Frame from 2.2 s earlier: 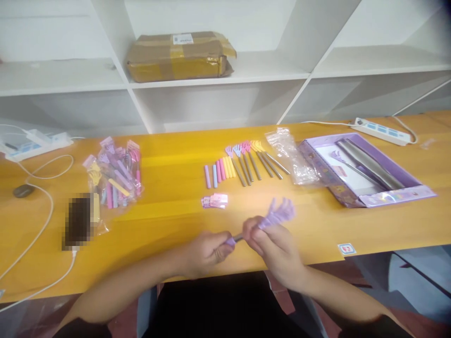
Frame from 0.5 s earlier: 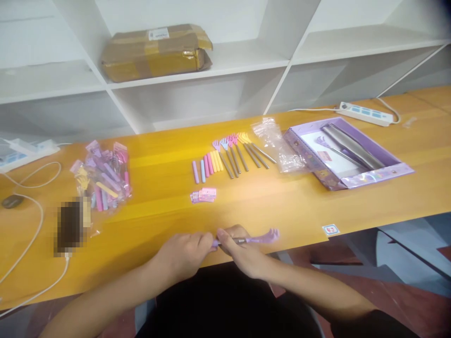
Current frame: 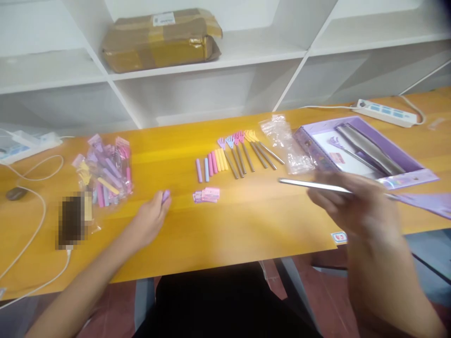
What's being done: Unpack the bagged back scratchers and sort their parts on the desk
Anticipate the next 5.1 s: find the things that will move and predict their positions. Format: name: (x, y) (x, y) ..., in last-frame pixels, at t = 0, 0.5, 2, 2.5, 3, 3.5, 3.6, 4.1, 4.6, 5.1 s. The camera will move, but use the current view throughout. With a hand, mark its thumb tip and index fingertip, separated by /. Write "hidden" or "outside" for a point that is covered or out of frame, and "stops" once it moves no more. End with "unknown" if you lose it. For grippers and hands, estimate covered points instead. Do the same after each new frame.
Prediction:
purple claw back scratcher with metal rod: (366, 194) (235, 158) (228, 160) stops
purple handle grip: (165, 197) (200, 171) (196, 172) stops
pink claw back scratcher with metal rod: hidden hidden hidden hidden (128, 156) (201, 213) (204, 213) (206, 224) (207, 230) (204, 229)
pink handle grip: hidden hidden hidden hidden (130, 191) (181, 254) (190, 253) (206, 264) (203, 270) (191, 270)
clear plastic bag: hidden hidden hidden hidden (129, 172) (190, 234) (196, 236) (203, 246) (201, 253) (193, 252)
pink paper label: hidden hidden hidden hidden (126, 136) (214, 184) (212, 187) (202, 194) (207, 199) (213, 203)
left hand: (170, 201)/(167, 204) (194, 175)/(197, 166) (128, 165)/(125, 162) (136, 167)/(122, 154) (133, 163)/(125, 144) (202, 227)/(210, 193) (209, 225)/(207, 193) (209, 214)/(210, 204) (212, 223)/(215, 213) (211, 224)/(216, 213)
right hand: (342, 178)/(342, 199) (234, 148)/(236, 149) (237, 169)/(234, 171) (239, 168)/(236, 170) (240, 168)/(237, 170) (215, 183)/(216, 178) (211, 186)/(211, 184) (206, 197)/(206, 194) (212, 198)/(211, 201) (219, 191)/(212, 197)

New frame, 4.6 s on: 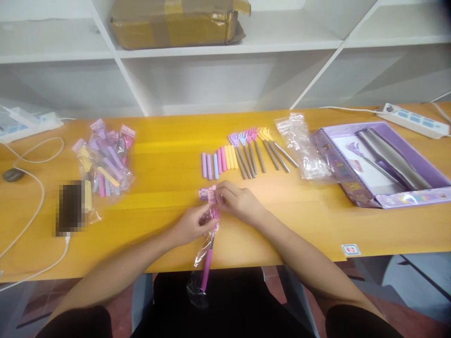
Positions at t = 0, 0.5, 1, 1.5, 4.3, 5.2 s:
pink claw back scratcher with metal rod: (212, 228) (209, 228) (210, 229) (211, 231) (235, 199) (233, 195)
pink handle grip: (206, 269) (193, 270) (195, 272) (197, 272) (212, 223) (214, 222)
clear plastic bag: (204, 252) (198, 251) (198, 251) (201, 252) hidden (320, 147)
left hand: (217, 221)/(220, 211) (218, 224)/(222, 212) (218, 226)/(221, 215) (218, 223)/(221, 214) (218, 228)/(217, 239) (215, 223)/(217, 235)
right hand: (220, 196)/(218, 198) (230, 189)/(221, 195) (226, 204)/(228, 192) (226, 194)/(222, 196) unknown

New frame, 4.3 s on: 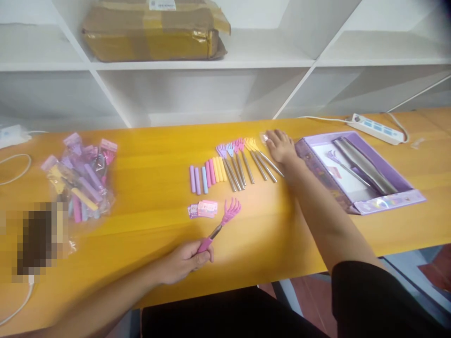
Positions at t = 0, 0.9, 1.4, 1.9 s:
pink claw back scratcher with metal rod: (225, 217) (224, 213) (258, 249) (317, 154)
pink handle grip: (204, 246) (205, 245) (219, 278) (182, 214)
left hand: (210, 253)/(210, 262) (206, 248)/(209, 258) (217, 285)/(207, 296) (182, 222)/(183, 222)

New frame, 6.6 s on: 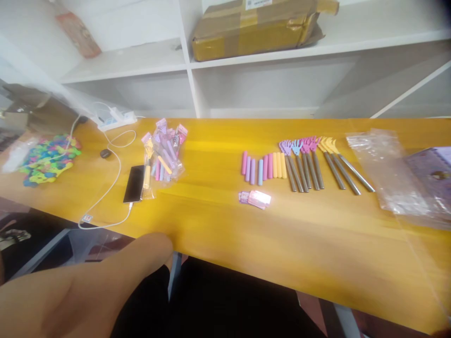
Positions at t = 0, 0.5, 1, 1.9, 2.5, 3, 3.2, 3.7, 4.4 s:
pink claw back scratcher with metal rod: (177, 146) (177, 146) (197, 168) (236, 212) (233, 224) (235, 228) (234, 230) (235, 232) (235, 235)
pink handle grip: hidden hidden hidden (219, 244) (224, 254) (222, 254) (221, 254) (217, 256) (216, 257)
clear plastic bag: hidden hidden hidden (224, 237) (227, 243) (226, 245) (225, 246) (221, 248) (220, 252)
pink paper label: (182, 131) (182, 131) (182, 131) (255, 189) (245, 196) (254, 200) (255, 205) (256, 207) (267, 194)

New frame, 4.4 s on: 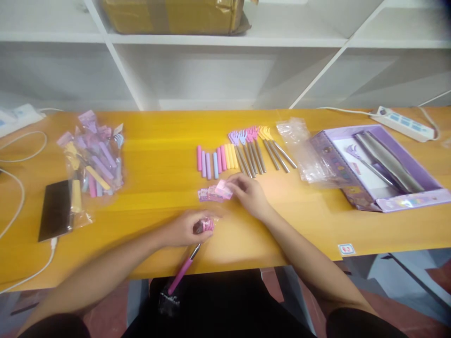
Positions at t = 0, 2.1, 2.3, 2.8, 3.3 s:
pink claw back scratcher with metal rod: (203, 234) (227, 204) (227, 205) (230, 194) (233, 208)
pink handle grip: (180, 276) (208, 228) (209, 226) stops
clear plastic bag: (185, 265) hidden (303, 153) (313, 156) (313, 156)
left hand: (210, 232)/(219, 219) (214, 232)/(214, 240) (215, 232)/(215, 240) (210, 224)/(213, 237) (212, 227)/(208, 230)

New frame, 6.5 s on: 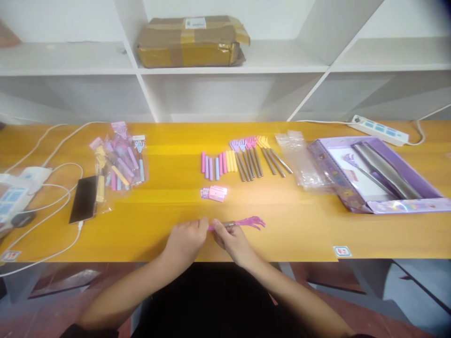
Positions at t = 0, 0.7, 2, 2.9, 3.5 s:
pink claw back scratcher with metal rod: (242, 223) (263, 248) (286, 133) (255, 155) (255, 157)
pink handle grip: (210, 227) (222, 253) (189, 167) (203, 166) (203, 167)
left hand: (202, 223)/(200, 232) (215, 257)/(209, 260) (189, 163)/(183, 159) (200, 170)/(201, 164) (133, 152)/(114, 144)
right hand: (212, 219)/(226, 240) (233, 241)/(250, 263) (277, 138)/(287, 144) (253, 149)/(254, 149) (265, 160)/(268, 167)

